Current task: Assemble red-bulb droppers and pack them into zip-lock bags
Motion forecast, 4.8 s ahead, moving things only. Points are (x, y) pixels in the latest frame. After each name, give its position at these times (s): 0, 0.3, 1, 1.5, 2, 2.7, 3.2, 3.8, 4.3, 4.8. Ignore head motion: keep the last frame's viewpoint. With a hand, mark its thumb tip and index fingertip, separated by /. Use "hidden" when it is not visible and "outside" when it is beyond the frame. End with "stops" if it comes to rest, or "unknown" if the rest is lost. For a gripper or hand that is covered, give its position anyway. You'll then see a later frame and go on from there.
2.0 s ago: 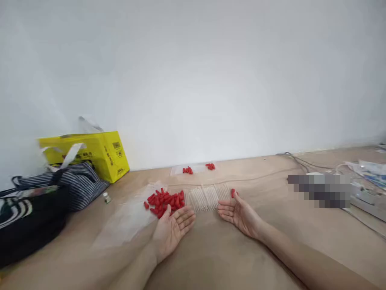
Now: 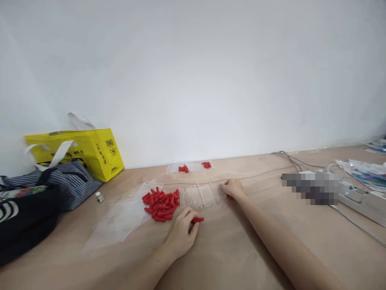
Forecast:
red rubber bulb: (198, 220) (198, 220) (191, 213) (190, 214) (192, 218) (194, 220) (196, 221) (231, 185) stops
clear glass dropper tube: hidden hidden (206, 199) (198, 213) (200, 217) (200, 218) (202, 219) (235, 191) (236, 191) (236, 195)
left hand: (197, 223)/(202, 224) (197, 224)/(200, 225) (193, 217)/(196, 215) (194, 216)/(197, 217) (197, 217)/(198, 222) (198, 220)/(200, 226) (197, 219)/(200, 225) (192, 218)/(196, 211) (192, 219)/(196, 216) (192, 220)/(196, 218)

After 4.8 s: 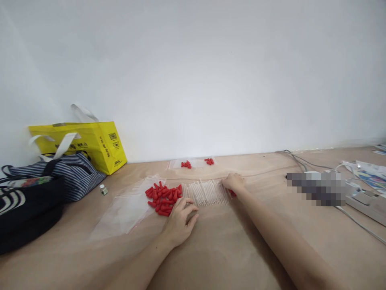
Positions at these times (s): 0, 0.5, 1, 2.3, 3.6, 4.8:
red rubber bulb: (230, 189) (230, 189) hidden (197, 206) (193, 210) (196, 212)
clear glass dropper tube: hidden hidden hidden (207, 203) (202, 210) (206, 211)
left hand: (195, 215)/(199, 213) (195, 215)/(199, 214) (195, 214)/(199, 214) (194, 208)/(195, 208) (197, 211)/(198, 205) (201, 214)/(201, 214)
right hand: (223, 181)/(227, 181) (234, 168)/(232, 177) (229, 186)/(232, 190) (212, 209)/(206, 206) (213, 214)/(205, 215) (212, 211)/(210, 215)

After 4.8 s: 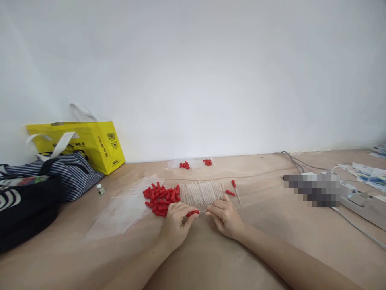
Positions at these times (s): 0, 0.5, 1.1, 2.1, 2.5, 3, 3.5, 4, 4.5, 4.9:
red rubber bulb: (193, 213) (194, 216) (196, 214) (230, 183) stops
clear glass dropper tube: (203, 212) (203, 215) (204, 214) (235, 191) hidden hidden hidden (234, 197) stops
red rubber bulb: (230, 193) (230, 193) (230, 193) (230, 193) (230, 193) (229, 189) (226, 189) (214, 209) (209, 211) (209, 211)
left hand: (198, 215)/(198, 215) (198, 218)/(198, 220) (198, 216)/(200, 218) (186, 208)/(183, 205) (188, 206)/(185, 207) (178, 211)/(178, 211) (180, 208)/(176, 212) (187, 211)/(192, 213) (187, 211)/(194, 213) (188, 212)/(195, 214)
right hand: (209, 212)/(207, 216) (207, 215)/(207, 220) (208, 215)/(206, 217) (235, 190)/(233, 192) (229, 192)/(230, 192) (227, 190)/(228, 191) (225, 192)/(220, 187) (210, 211)/(216, 210) (207, 212)/(203, 215) (207, 213)/(204, 216)

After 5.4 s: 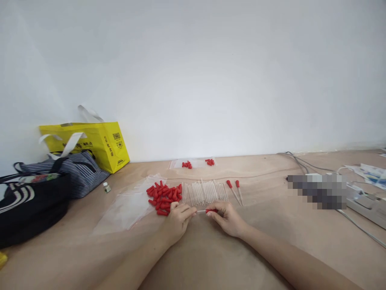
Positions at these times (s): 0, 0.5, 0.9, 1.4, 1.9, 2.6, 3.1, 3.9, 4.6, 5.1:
red rubber bulb: (210, 211) (213, 214) (212, 214) (210, 211) (209, 214) (210, 206) (217, 185) (233, 181) stops
clear glass dropper tube: (200, 211) (202, 214) (201, 213) (202, 212) (201, 214) (198, 208) (205, 197) hidden hidden hidden
left hand: (192, 212)/(198, 215) (192, 214)/(197, 218) (193, 214)/(198, 219) (197, 211)/(199, 214) (195, 213)/(198, 218) (194, 209)/(197, 214) (194, 212)/(197, 208) (176, 209)/(172, 206) (171, 208)/(174, 204) (187, 213)/(194, 213)
right hand: (208, 213)/(205, 216) (208, 217)/(207, 220) (207, 216)/(206, 220) (211, 211)/(206, 208) (209, 215)/(207, 217) (211, 214)/(209, 200) (213, 189)/(211, 188) (230, 184)/(233, 182) (224, 188)/(227, 191) (224, 184)/(226, 189)

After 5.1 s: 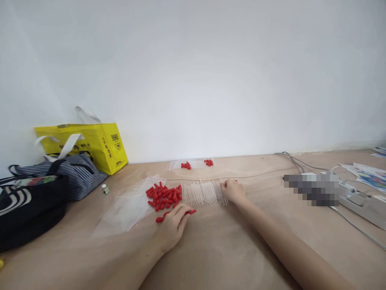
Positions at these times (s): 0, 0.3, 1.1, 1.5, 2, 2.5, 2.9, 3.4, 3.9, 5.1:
red rubber bulb: (191, 211) (193, 219) (194, 214) (194, 218) (196, 221) (194, 219) (195, 211) (230, 182) stops
clear glass dropper tube: hidden (215, 197) (203, 215) (203, 218) (203, 221) (203, 218) (205, 210) (236, 188) hidden (236, 195)
red rubber bulb: (160, 219) (160, 219) (160, 219) (160, 219) (160, 219) (160, 219) (160, 219) hidden hidden (192, 215)
left hand: (187, 214)/(194, 213) (193, 223)/(200, 218) (195, 216)/(198, 218) (197, 218)/(199, 223) (199, 221)/(200, 227) (198, 221)/(198, 223) (195, 220)/(196, 211) (165, 219)/(164, 216) (164, 217)/(166, 215) (194, 217)/(199, 216)
right hand: (223, 185)/(225, 189) (218, 198)/(216, 201) (210, 217)/(206, 220) (211, 219)/(209, 225) (209, 222)/(207, 228) (208, 220)/(205, 222) (212, 209)/(210, 211) (236, 188)/(236, 190) (231, 189)/(232, 191) (217, 206)/(213, 207)

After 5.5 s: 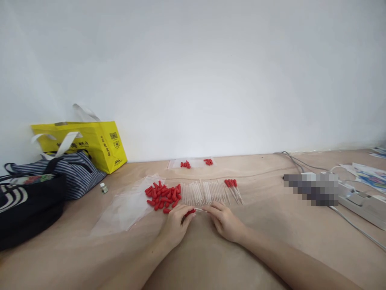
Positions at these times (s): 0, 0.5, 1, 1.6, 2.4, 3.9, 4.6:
red rubber bulb: (191, 211) (192, 212) (195, 219) (193, 218) (228, 183) stops
clear glass dropper tube: (200, 209) (199, 212) (202, 218) (201, 216) hidden (234, 194) (234, 194)
red rubber bulb: hidden hidden hidden hidden (168, 211) (188, 215) (188, 213)
left hand: (193, 214)/(197, 212) (194, 213)/(196, 214) (196, 220)/(198, 226) (198, 220)/(199, 218) (166, 212)/(171, 213) (192, 217)/(195, 216) (191, 215)/(193, 218)
right hand: (213, 215)/(200, 210) (209, 216)/(201, 215) (209, 218)/(206, 223) (206, 217)/(203, 221) (232, 191)/(230, 192) (211, 215)/(200, 212) (207, 217)/(199, 215)

